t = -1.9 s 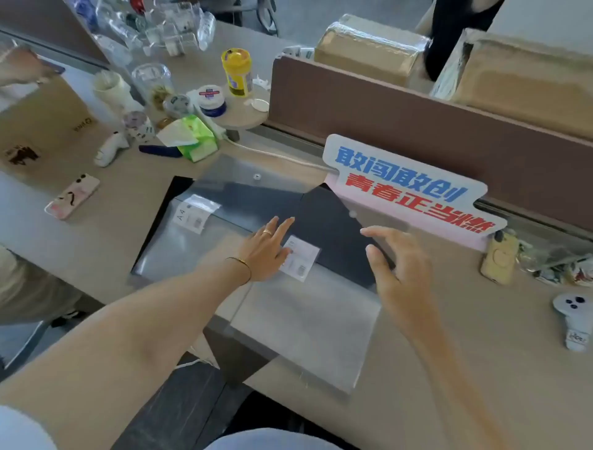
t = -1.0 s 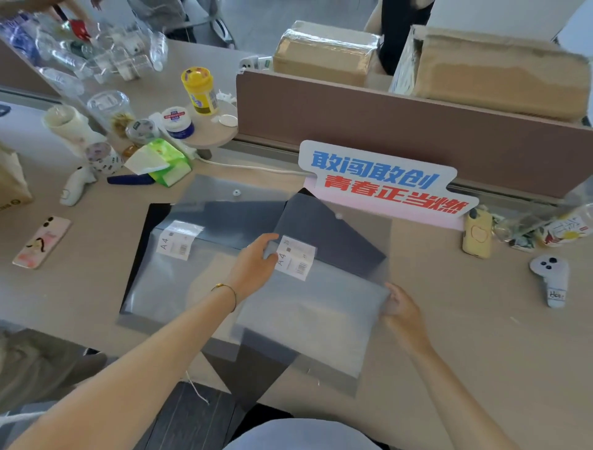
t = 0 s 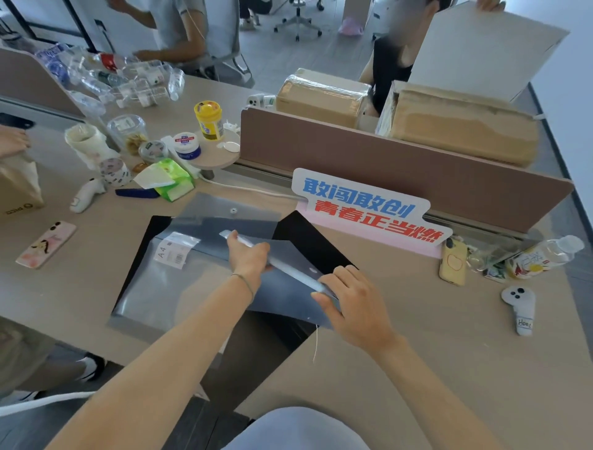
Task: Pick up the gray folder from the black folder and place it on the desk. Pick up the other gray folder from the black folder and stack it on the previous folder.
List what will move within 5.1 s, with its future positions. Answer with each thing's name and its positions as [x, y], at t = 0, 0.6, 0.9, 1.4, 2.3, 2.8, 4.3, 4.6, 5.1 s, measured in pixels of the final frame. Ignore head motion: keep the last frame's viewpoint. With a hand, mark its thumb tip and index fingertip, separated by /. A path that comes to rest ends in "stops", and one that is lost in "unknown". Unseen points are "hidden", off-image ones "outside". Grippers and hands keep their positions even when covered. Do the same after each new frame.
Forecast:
translucent gray folder: [287, 282] [329, 281] [359, 288] [412, 321] [409, 335] [394, 291] stops
translucent gray folder: [190, 276] [190, 276] [190, 276] [190, 276] [190, 276] [190, 276] [207, 275] [203, 278] [187, 276]
left hand: [266, 247]/[237, 230] [292, 244]/[281, 206] [327, 265]/[316, 223] [379, 318]/[380, 284] [381, 333]/[384, 299] [359, 276]/[356, 243] [200, 257]/[164, 278] [206, 259]/[163, 274] [175, 269]/[139, 249]
right hand: [315, 288]/[321, 287] [359, 268]/[359, 269] [393, 291]/[400, 274] [450, 343]/[466, 307] [434, 357]/[448, 341] [405, 284]/[411, 261] [222, 291]/[222, 250] [222, 290]/[209, 260] [216, 267]/[215, 256]

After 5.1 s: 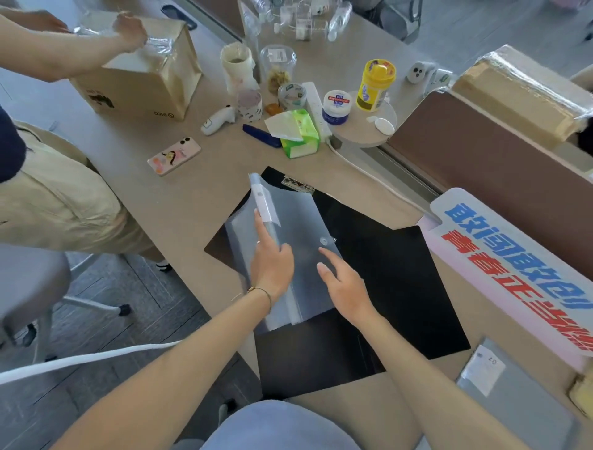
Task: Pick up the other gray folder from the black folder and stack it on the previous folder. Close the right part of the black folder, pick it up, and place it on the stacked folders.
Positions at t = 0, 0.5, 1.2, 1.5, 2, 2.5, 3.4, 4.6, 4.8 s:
translucent gray folder: [285, 255] [297, 268] [482, 384] [516, 425] outside [508, 449] [508, 441] stops
left hand: [281, 247]/[255, 211] [295, 261]/[273, 211] [498, 385]/[514, 324] [494, 397]/[513, 347] [485, 418]/[493, 389] [488, 418]/[496, 379] [485, 406]/[486, 368] [281, 301]/[275, 285] [281, 299]/[278, 282]
right hand: [321, 264]/[321, 248] [344, 276]/[351, 250] [520, 404]/[517, 386] outside outside outside outside/[556, 434] [353, 322]/[358, 293] [349, 323]/[354, 295]

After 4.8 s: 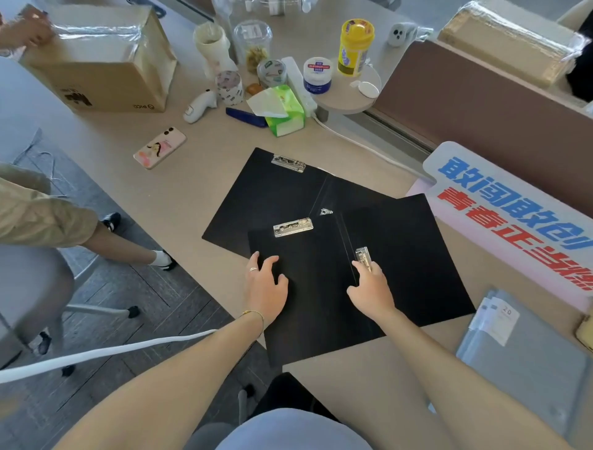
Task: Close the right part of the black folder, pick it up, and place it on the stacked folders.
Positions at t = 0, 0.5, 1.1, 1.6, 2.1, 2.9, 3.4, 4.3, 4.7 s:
black clip folder: [352, 276] [336, 273] [393, 278] [387, 280] [380, 278] [392, 282] [458, 324] [506, 386] [512, 387]
left hand: [283, 274]/[278, 258] [272, 228]/[261, 192] [413, 261]/[389, 222] [385, 284]/[371, 264] [353, 279]/[340, 252] [360, 265]/[356, 253] [419, 289]/[418, 271] [478, 345]/[475, 329] [477, 352]/[480, 325]
right hand: [353, 290]/[355, 263] [339, 289]/[345, 260] [452, 279]/[457, 256] [457, 288]/[457, 266] [420, 298]/[419, 277] [441, 297]/[446, 277] [536, 360]/[533, 330] [574, 444]/[580, 422] [574, 429]/[583, 413]

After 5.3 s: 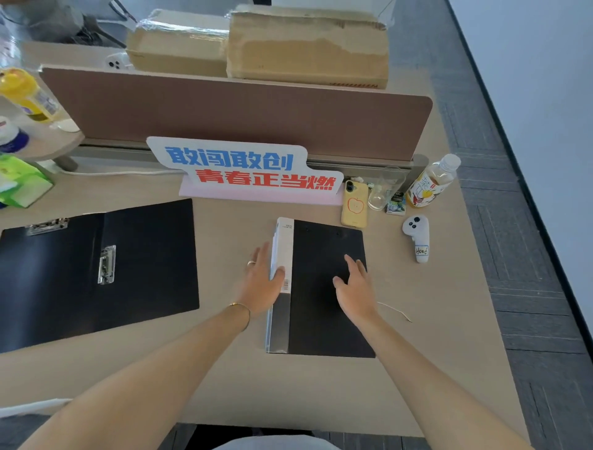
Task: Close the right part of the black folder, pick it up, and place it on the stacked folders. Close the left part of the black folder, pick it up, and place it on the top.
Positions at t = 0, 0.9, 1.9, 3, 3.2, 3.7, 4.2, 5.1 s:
black clip folder: [95, 269] [95, 269] [101, 272] [126, 259] [143, 264] [152, 262] [144, 255] [310, 281]
left hand: [280, 264]/[270, 240] [73, 289]/[52, 270] outside [91, 254]/[99, 244] [111, 264]/[117, 254] [96, 258]/[91, 248] [89, 234]/[94, 238] [274, 257]/[270, 250]
right hand: [335, 276]/[346, 255] [145, 271]/[143, 243] [98, 286]/[98, 259] [174, 251]/[173, 227] [185, 253]/[179, 239] [183, 272]/[190, 260] [193, 265]/[195, 248] [355, 282]/[359, 259]

